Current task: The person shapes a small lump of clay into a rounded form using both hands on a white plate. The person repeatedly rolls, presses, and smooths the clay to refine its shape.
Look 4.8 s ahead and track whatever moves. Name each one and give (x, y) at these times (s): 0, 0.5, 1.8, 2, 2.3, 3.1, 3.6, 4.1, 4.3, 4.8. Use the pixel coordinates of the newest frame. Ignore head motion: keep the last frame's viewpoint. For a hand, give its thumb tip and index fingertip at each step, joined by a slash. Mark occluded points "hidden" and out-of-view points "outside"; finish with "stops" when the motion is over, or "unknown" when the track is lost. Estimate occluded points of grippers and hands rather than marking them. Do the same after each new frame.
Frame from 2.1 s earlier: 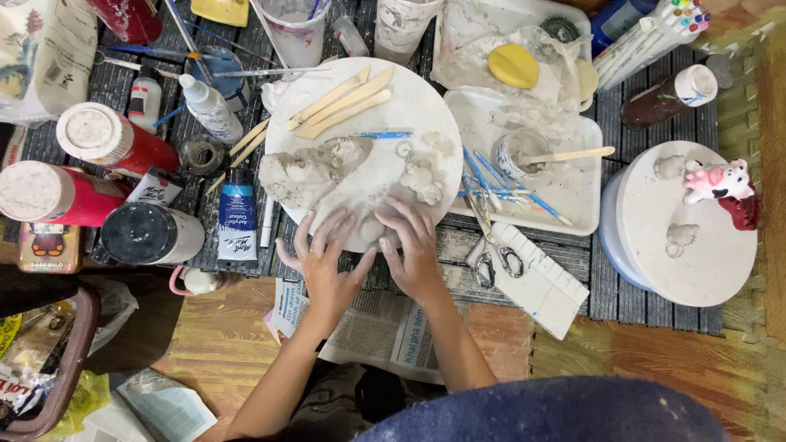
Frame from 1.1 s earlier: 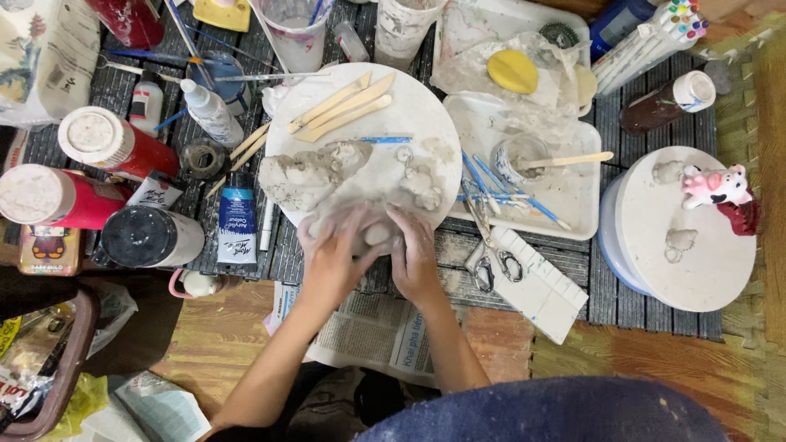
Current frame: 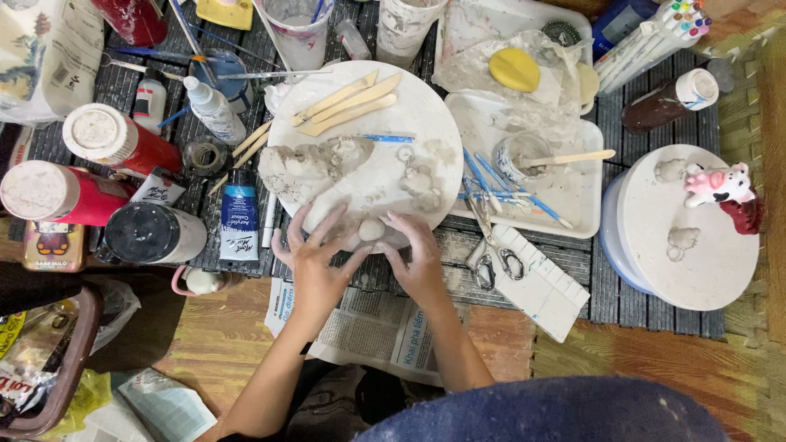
small grey clay ball: (371, 230) (374, 230) (378, 232) (380, 232) (374, 230) (383, 243) stops
left hand: (370, 252)/(359, 231) (355, 244)/(355, 220) (375, 255)/(366, 219) (373, 260)/(369, 225) (373, 255)/(360, 220) (378, 258)/(362, 224) (378, 258)/(351, 209) (385, 259)/(354, 209) (381, 259)/(352, 209) (382, 255)/(346, 215)
right hand: (380, 243)/(391, 215) (396, 235)/(388, 225) (387, 243)/(391, 215) (370, 252)/(386, 219) (375, 253)/(391, 214) (388, 257)/(396, 222) stops

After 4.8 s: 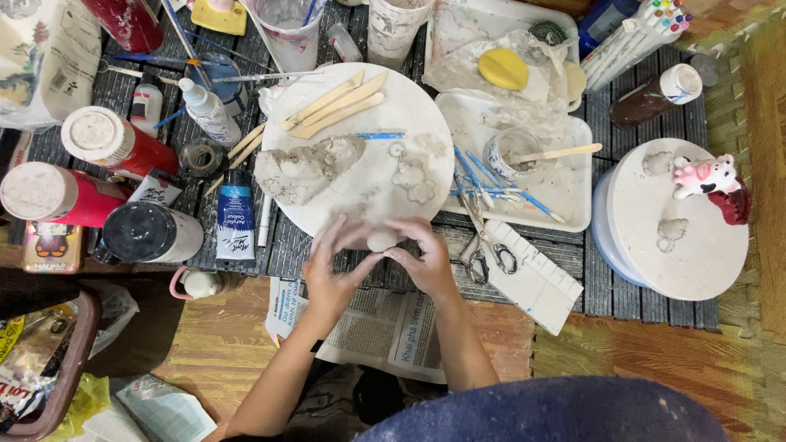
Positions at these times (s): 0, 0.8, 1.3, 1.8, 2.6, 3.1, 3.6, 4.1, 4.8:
small grey clay ball: (382, 239) (379, 237) (365, 213) (366, 198) (338, 179) (349, 195) (347, 217) (359, 223) (361, 224)
left hand: (379, 256)/(343, 215) (370, 253)/(351, 214) (368, 227)/(346, 184) (366, 213)/(349, 168) (341, 192)/(326, 152) (353, 207)/(334, 166) (356, 233)/(342, 196) (371, 239)/(359, 205) (369, 238)/(353, 198)
right hand: (385, 252)/(390, 222) (381, 250)/(383, 221) (386, 237)/(389, 212) (409, 221)/(440, 183) (396, 243)/(407, 216) (402, 235)/(409, 218) (437, 227)/(445, 216) (371, 259)/(376, 220) (362, 265)/(378, 219)

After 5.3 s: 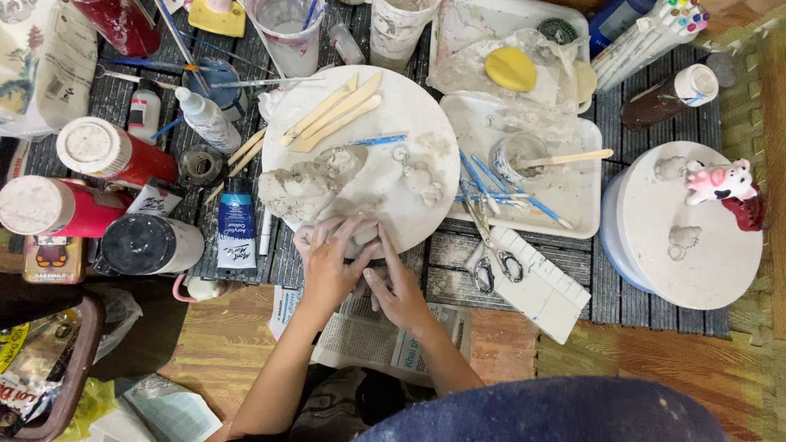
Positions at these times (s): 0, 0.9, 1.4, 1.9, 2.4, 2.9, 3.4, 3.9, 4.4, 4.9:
small grey clay ball: (365, 232) hidden hidden (374, 232) (374, 231) (375, 231) (376, 229) (375, 229) (374, 231) (379, 240)
left hand: (375, 246)/(361, 213) (380, 213)/(396, 175) (397, 189)/(418, 157) (387, 241)/(350, 200) (383, 242)/(359, 209) (383, 258)/(342, 210) (379, 244)/(329, 207) (376, 242)/(330, 205) (375, 243)/(333, 204) (384, 250)/(331, 204)
right hand: (366, 274)/(382, 225) (377, 268)/(387, 224) (379, 268)/(391, 223) (381, 267)/(393, 221) (379, 268)/(390, 224) (382, 268)/(396, 221) (384, 269)/(395, 223) (381, 267)/(393, 223) (382, 268)/(392, 224) (410, 252)/(414, 223)

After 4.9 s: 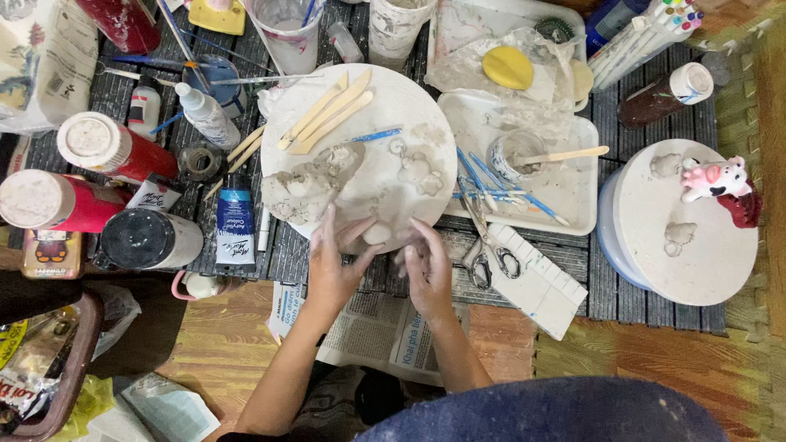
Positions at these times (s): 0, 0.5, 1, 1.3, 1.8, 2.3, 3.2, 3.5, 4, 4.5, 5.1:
small grey clay ball: (377, 235) (390, 246) (398, 255) (398, 256) (395, 252) (405, 258) (396, 258) (398, 260) (399, 262) (379, 260) (378, 237)
left hand: (382, 245)/(329, 198) (390, 263)/(353, 210) (396, 269)/(368, 224) (398, 269)/(366, 221) (399, 269)/(358, 221) (402, 275)/(393, 233) (407, 272)/(384, 223) (400, 271)/(392, 228) (401, 279)/(400, 236) (400, 268)/(385, 235) (384, 255)/(379, 217)
right hand: (408, 247)/(412, 218) (396, 256)/(396, 230) (400, 261)/(397, 239) (399, 264)/(395, 241) (413, 253)/(401, 236) (398, 271)/(397, 244) (431, 244)/(391, 241) (401, 265)/(390, 244) (385, 276)/(390, 238) (389, 247)/(381, 233) (373, 234)/(372, 219)

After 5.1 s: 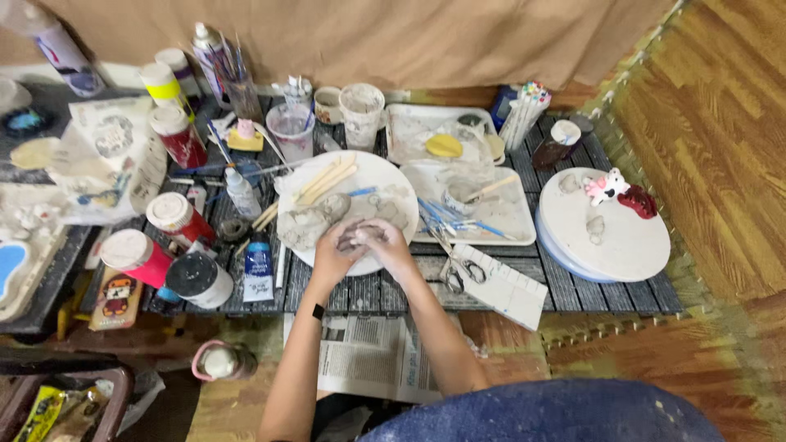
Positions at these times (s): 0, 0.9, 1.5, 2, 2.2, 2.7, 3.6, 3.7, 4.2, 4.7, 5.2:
small grey clay ball: (362, 237) (356, 204) (357, 197) stops
left hand: (367, 248)/(361, 218) (357, 217)/(351, 193) (360, 215)/(347, 187) (359, 208)/(339, 179) (360, 209)/(335, 179) (360, 212)/(336, 182) (354, 211)/(345, 190) (354, 209)/(347, 191) (360, 210)/(330, 182) stops
right hand: (359, 235)/(357, 227) (366, 209)/(363, 195) (367, 204)/(366, 187) (366, 206)/(366, 189) (367, 205)/(368, 187) (366, 204)/(368, 183) (361, 206)/(363, 187) (364, 204)/(366, 189) (368, 204)/(372, 185) (366, 206)/(369, 186) (365, 207)/(365, 187)

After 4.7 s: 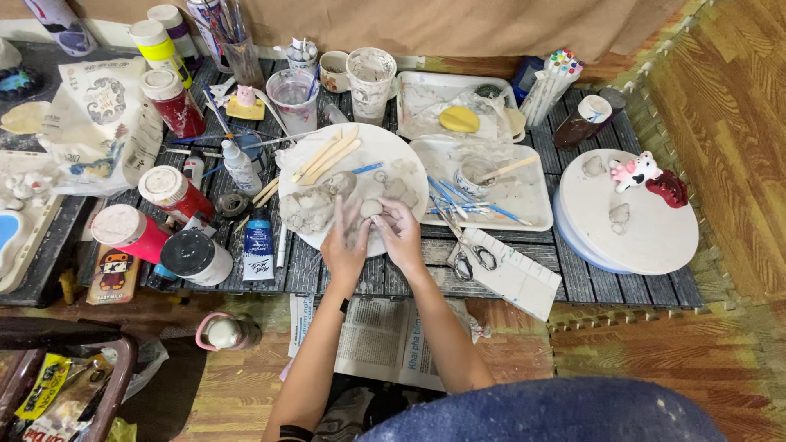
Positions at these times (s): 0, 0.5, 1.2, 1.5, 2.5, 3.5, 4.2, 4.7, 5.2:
small grey clay ball: (371, 209) (370, 209) (369, 213) (363, 215) (367, 234) (367, 235) (368, 235) (369, 235) (367, 228)
left hand: (368, 222)/(335, 194) (368, 223)/(338, 194) (367, 226)/(343, 200) (363, 228)/(344, 200) (368, 246)/(367, 223) (367, 246)/(354, 215) (368, 246)/(353, 211) (371, 245)/(357, 221) (369, 241)/(361, 213)
right hand: (376, 219)/(380, 199) (375, 219)/(375, 200) (373, 221)/(372, 202) (370, 223)/(370, 205) (370, 238)/(375, 227) (373, 245)/(371, 223) (375, 242)/(371, 222) (379, 235)/(374, 218) (373, 238)/(372, 216)

